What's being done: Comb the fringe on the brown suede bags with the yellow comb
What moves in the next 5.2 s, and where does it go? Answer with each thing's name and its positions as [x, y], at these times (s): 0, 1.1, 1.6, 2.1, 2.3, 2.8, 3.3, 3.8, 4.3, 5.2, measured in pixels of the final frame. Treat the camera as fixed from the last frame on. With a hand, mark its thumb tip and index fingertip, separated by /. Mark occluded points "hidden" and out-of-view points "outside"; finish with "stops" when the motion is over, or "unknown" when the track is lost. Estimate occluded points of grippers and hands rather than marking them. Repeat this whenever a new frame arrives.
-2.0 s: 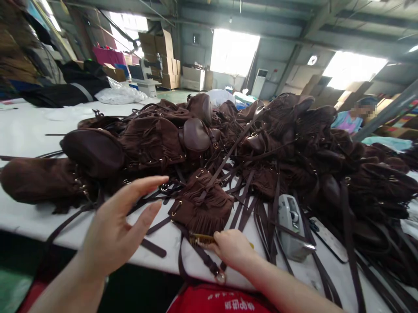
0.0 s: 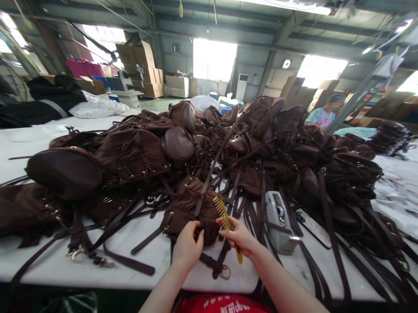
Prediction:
yellow wide-tooth comb: [226, 221] [209, 230] [225, 219] [221, 226] [219, 236] [213, 310] [221, 225] [213, 278] [246, 208] [214, 198]
brown suede fringed bag: [194, 210] [200, 214] [203, 208] [204, 208] [203, 208] [203, 210] stops
left hand: [201, 231]/[202, 226] [210, 213]/[214, 232] [217, 212]/[221, 216] [214, 209]/[225, 213] [214, 210]/[222, 215] unknown
right hand: [219, 232]/[218, 223] [204, 239]/[193, 238] [234, 225]/[229, 226] [221, 231]/[229, 232] [220, 245]/[230, 243] [221, 290]/[229, 285] [224, 234]/[232, 235] [216, 289]/[229, 290] [239, 219]/[242, 213] [215, 209]/[217, 207]

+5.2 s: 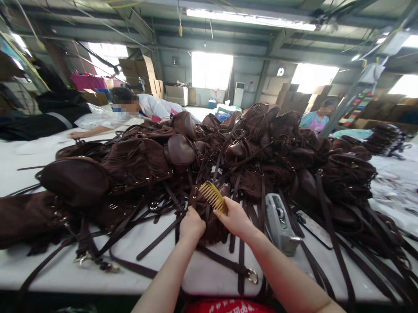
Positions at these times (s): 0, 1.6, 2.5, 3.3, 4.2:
yellow wide-tooth comb: [216, 200] [210, 211] [216, 231] [220, 232] [201, 279]
left hand: [202, 220]/[196, 211] [189, 225]/[202, 239] [212, 220]/[215, 225] [207, 215]/[212, 218] [200, 213]/[202, 225]
right hand: [217, 211]/[219, 209] [197, 229]/[195, 228] [220, 237]/[225, 236] [219, 249]/[226, 256] [204, 301]/[217, 296]

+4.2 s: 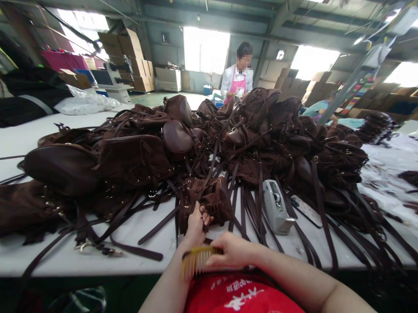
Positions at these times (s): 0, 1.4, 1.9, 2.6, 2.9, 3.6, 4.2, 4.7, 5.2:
yellow wide-tooth comb: [202, 258] [284, 209] [231, 173] [213, 178] [205, 191] [234, 203] [207, 203] [193, 202] [202, 191]
brown suede fringed bag: [204, 202] [194, 218] [175, 207] [196, 230] [161, 232] [191, 199] [184, 204] [184, 202] [183, 208]
left hand: [200, 200]/[202, 210] [179, 236]/[187, 227] [165, 173]/[157, 186] [182, 206]/[183, 210] [159, 186]/[158, 191] [187, 208]/[187, 196] [187, 233]/[175, 225] [191, 224]/[193, 226] [183, 218]/[191, 220]
right hand: [207, 277]/[218, 272] [284, 231]/[269, 226] [223, 184]/[224, 178] [211, 191]/[207, 174] [199, 204]/[203, 203] [224, 207]/[224, 208] [203, 216]/[201, 211] [190, 219]/[185, 217] [196, 211]/[192, 209]

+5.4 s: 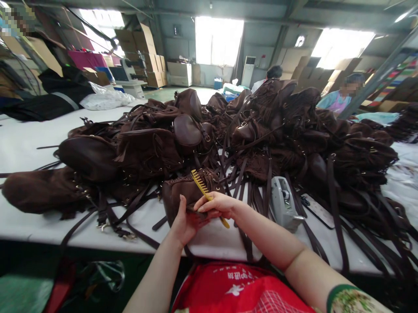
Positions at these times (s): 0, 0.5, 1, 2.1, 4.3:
yellow wide-tooth comb: [206, 192] [203, 220] [212, 200] [218, 190] [221, 194]
brown suede fringed bag: [191, 197] [200, 195] [193, 198] [189, 200] [187, 199]
left hand: [186, 196]/[210, 201] [210, 197]/[209, 202] [210, 200]/[215, 196] [204, 196]/[210, 198] [210, 195]/[216, 198]
right hand: [199, 213]/[195, 210] [201, 240]/[199, 230] [218, 204]/[222, 204] [221, 194]/[227, 199] [225, 206]/[229, 213]

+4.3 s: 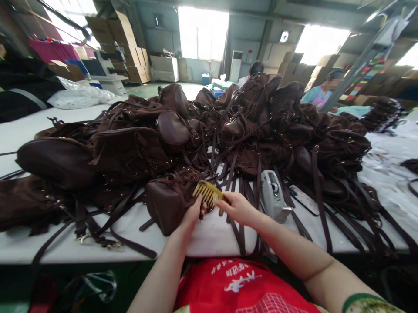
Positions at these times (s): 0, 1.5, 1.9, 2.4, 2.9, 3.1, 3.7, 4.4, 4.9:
yellow wide-tooth comb: [211, 193] [195, 282] [189, 205] [195, 199] [197, 225] [198, 254] [200, 203] [208, 251] [194, 205]
left hand: [201, 194]/[207, 196] [197, 194]/[199, 199] [203, 210]/[204, 205] [179, 202]/[197, 196] [194, 202]/[200, 203] [194, 200]/[195, 205] [182, 199]/[196, 196] [189, 200]/[189, 209] [181, 199]/[198, 198]
right hand: [215, 205]/[220, 211] [207, 260]/[213, 262] [196, 203]/[203, 199] [197, 204]/[207, 199] [203, 229]/[213, 220] [204, 253]/[216, 240] [202, 209]/[212, 207] [213, 259]/[223, 243] [199, 208]/[208, 204]

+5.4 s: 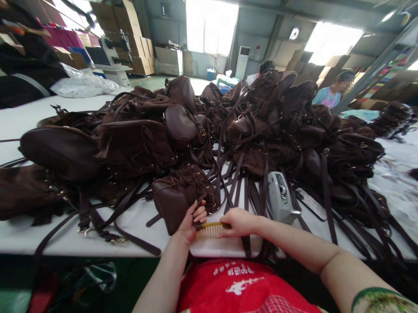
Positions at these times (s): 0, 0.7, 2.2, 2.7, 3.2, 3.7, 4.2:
yellow wide-tooth comb: [214, 229] [208, 196] [210, 223] [193, 201] [194, 196] [197, 211] [197, 212]
left hand: [197, 201]/[201, 202] [213, 236]/[217, 239] [165, 207]/[158, 194] [165, 208]/[153, 196] stops
right hand: [220, 245]/[230, 235] [209, 201]/[218, 199] [217, 234]/[222, 221] [201, 206]/[199, 196] [201, 207]/[207, 202] [208, 219]/[210, 215] [209, 219]/[211, 215]

